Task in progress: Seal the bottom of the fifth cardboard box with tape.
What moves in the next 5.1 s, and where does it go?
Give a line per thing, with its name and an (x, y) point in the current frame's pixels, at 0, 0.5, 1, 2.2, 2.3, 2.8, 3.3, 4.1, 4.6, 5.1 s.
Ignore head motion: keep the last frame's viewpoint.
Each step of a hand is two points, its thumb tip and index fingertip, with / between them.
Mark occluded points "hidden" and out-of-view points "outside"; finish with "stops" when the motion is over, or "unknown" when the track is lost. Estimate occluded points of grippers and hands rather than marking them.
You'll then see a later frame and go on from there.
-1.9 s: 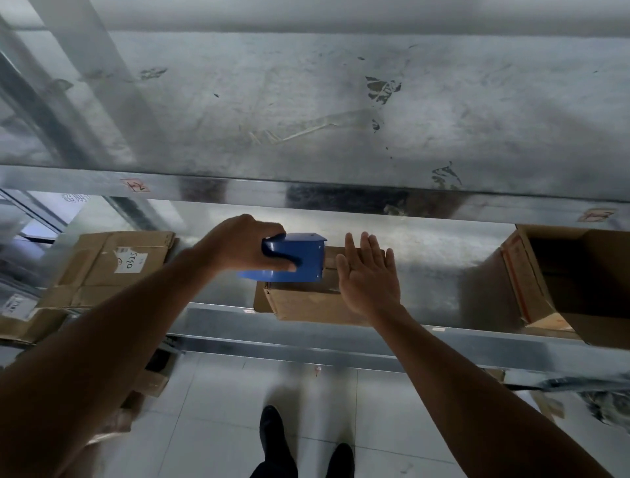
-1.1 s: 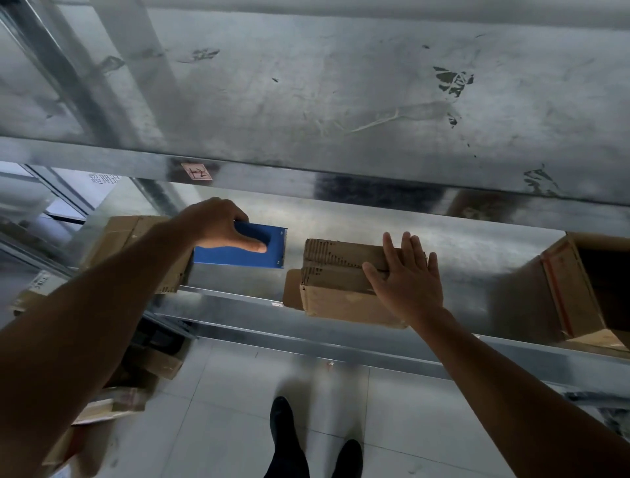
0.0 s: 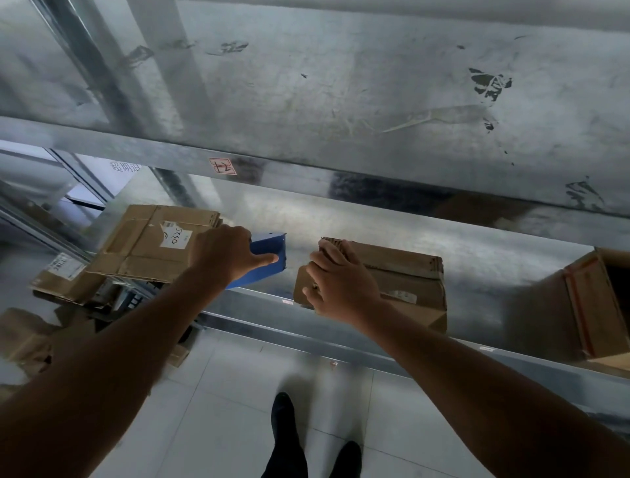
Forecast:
blue tape dispenser: (256, 259) (266, 250) (277, 253) (267, 255) (276, 263) (323, 275) (337, 281) (336, 275) (338, 276) (332, 275)
narrow brown cardboard box: (379, 285) (378, 280) (378, 282) (373, 269) (380, 269) (389, 267) stops
left hand: (278, 254)/(242, 250) (286, 244)/(251, 243) (296, 248)/(262, 248) (287, 254)/(248, 251) (290, 265)/(256, 254) (327, 283)/(315, 254) (344, 295)/(332, 260) (340, 285)/(332, 252) (344, 284)/(335, 248) (339, 283)/(326, 259)
right hand: (308, 290)/(316, 273) (348, 264)/(363, 240) (360, 281)/(372, 246) (342, 297)/(346, 250) (365, 295)/(354, 250) (378, 266)/(368, 249) (374, 279)/(372, 278) (384, 281)/(376, 274) (383, 268)/(378, 265) (382, 265)/(382, 270)

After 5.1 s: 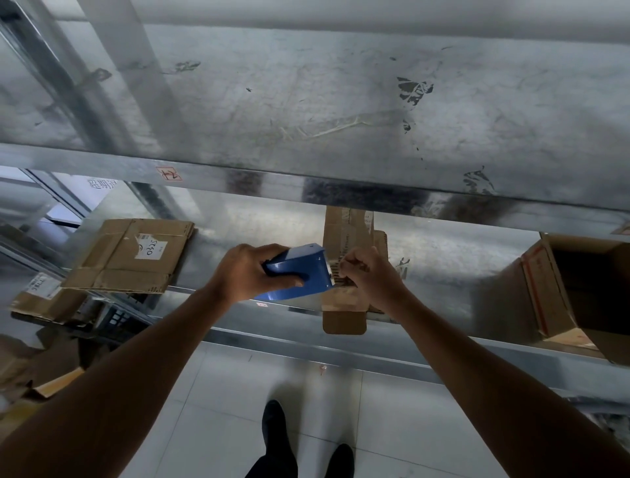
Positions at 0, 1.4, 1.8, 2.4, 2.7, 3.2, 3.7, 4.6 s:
blue tape dispenser: (293, 273) (290, 283) (296, 281) (267, 278) (270, 288) (267, 276) (275, 274) (262, 268)
left hand: (300, 279)/(288, 258) (301, 283)/(291, 273) (307, 278)/(296, 269) (280, 277)/(259, 269) (288, 285)/(258, 277) (280, 275)/(251, 272) (284, 279)/(257, 267) (270, 272)/(244, 262)
right hand: (342, 261)/(343, 266) (377, 273)/(380, 283) (375, 267)/(367, 267) (344, 275)/(342, 253) (332, 276)/(337, 252) (318, 279)/(334, 249) (353, 278)/(360, 253) (319, 294)/(330, 252)

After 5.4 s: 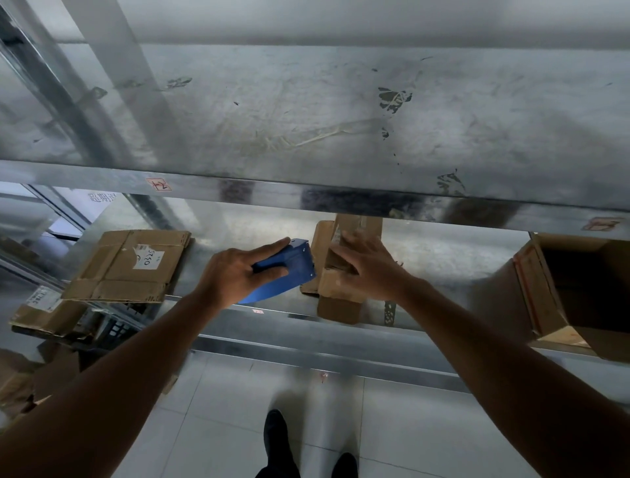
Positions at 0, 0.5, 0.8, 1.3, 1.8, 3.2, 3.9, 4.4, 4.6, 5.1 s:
blue tape dispenser: (279, 270) (292, 273) (292, 274) (297, 280) (299, 281) (285, 257) (287, 256) (289, 260) (285, 262) (256, 264)
left hand: (281, 266)/(281, 235) (290, 268)/(292, 235) (290, 271)/(294, 236) (294, 276)/(298, 244) (294, 280)/(297, 248) (300, 247)/(312, 228) (301, 247)/(308, 231) (302, 247)/(308, 230) (300, 254)/(303, 234) (268, 259)/(278, 237)
right hand: (338, 276)/(332, 243) (331, 266)/(320, 259) (330, 265)/(326, 265) (329, 272)/(320, 267) (331, 266)/(321, 266) (384, 275)/(375, 290) (379, 273)/(373, 291) (342, 266)/(344, 238) (339, 272)/(338, 244) (330, 272)/(323, 247)

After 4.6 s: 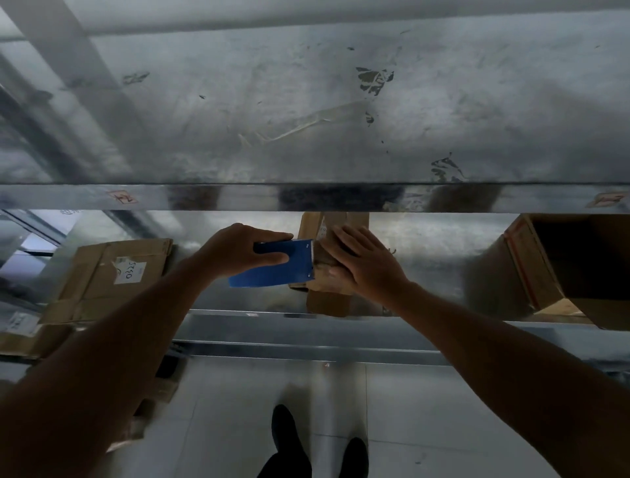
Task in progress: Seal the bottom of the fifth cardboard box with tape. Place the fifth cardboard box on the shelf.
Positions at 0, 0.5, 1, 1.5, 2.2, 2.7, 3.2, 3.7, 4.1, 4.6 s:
blue tape dispenser: (275, 263) (244, 269) (268, 260) (248, 252) (236, 265) (235, 263) (230, 270) stops
narrow brown cardboard box: (334, 260) (326, 259) (327, 259) (323, 259) (294, 261) (295, 259) (325, 308) (417, 420) outside (491, 336)
left hand: (289, 254)/(291, 232) (256, 263)/(264, 238) (280, 253)/(280, 229) (267, 248)/(258, 234) (235, 266)/(234, 244) (234, 268)/(232, 241) (260, 269)/(295, 271) (414, 394)/(420, 376) (417, 411)/(426, 405) (415, 314)/(423, 308)
right hand: (332, 267)/(328, 238) (322, 268)/(312, 243) (307, 267)/(318, 235) (303, 269)/(314, 239) (294, 265)/(312, 241) (312, 256)/(330, 226) (406, 340)/(389, 326) (514, 463)/(505, 437) outside (555, 355)/(565, 325)

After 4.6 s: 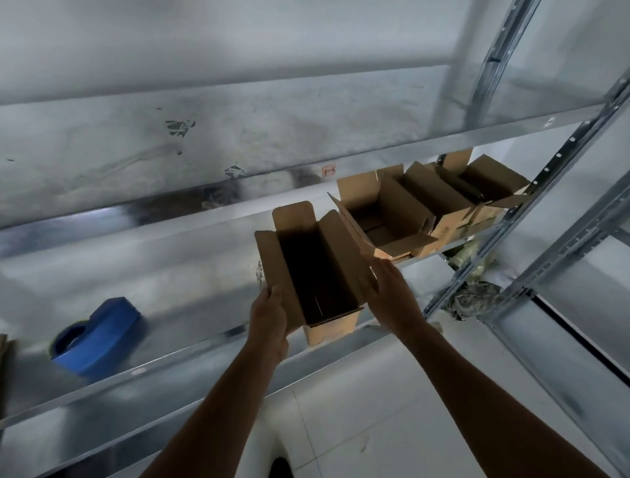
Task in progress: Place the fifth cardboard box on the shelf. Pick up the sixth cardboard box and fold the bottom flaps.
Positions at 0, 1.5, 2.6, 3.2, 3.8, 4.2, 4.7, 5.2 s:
narrow brown cardboard box: (313, 273) (325, 237) hidden hidden hidden (350, 235) stops
cardboard box with torn white label: (4, 370) (4, 370) (4, 370) outside (39, 392) (56, 359) (139, 371) (194, 345)
left hand: (275, 288)/(282, 284) (315, 217)/(315, 226) outside outside outside outside outside (61, 353)/(60, 324)
right hand: (359, 274)/(358, 254) (373, 219)/(368, 200) outside outside outside outside (37, 382)/(43, 358) (111, 348)/(159, 297)

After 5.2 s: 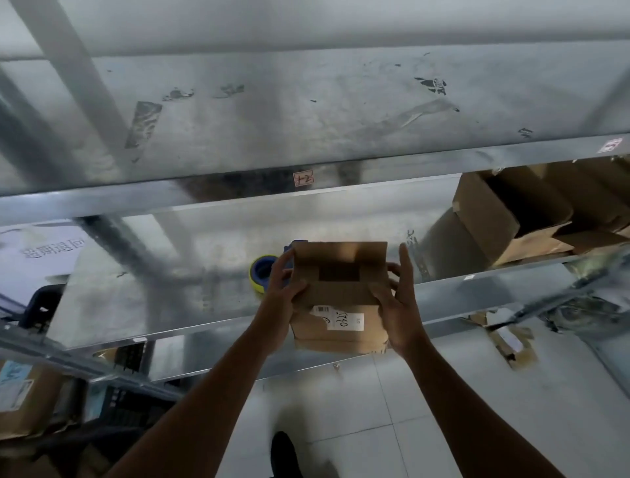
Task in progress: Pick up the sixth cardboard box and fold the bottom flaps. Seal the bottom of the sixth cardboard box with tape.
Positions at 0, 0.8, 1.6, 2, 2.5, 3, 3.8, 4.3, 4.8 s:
blue tape dispenser: (269, 271) (269, 271) (269, 271) (269, 271) (286, 262) (287, 266) (344, 234) (352, 238) (355, 239)
cardboard box with torn white label: (339, 298) (364, 260) (367, 272) (361, 269) (362, 267) (363, 265) (370, 264) (380, 263) (380, 263)
left hand: (307, 278)/(298, 253) (351, 233)/(345, 230) (365, 255)/(356, 254) (352, 240)/(345, 236) (310, 261)/(284, 246) (296, 265)/(289, 236) (349, 238)/(354, 205) (353, 245)/(369, 213) (355, 247)/(378, 213)
right hand: (368, 282)/(393, 247) (391, 234)/(394, 227) (399, 251)/(394, 245) (388, 238)/(377, 234) (383, 250)/(376, 233) (381, 250)/(376, 234) (387, 239)/(377, 230) (375, 238)/(371, 233) (383, 229)/(372, 235)

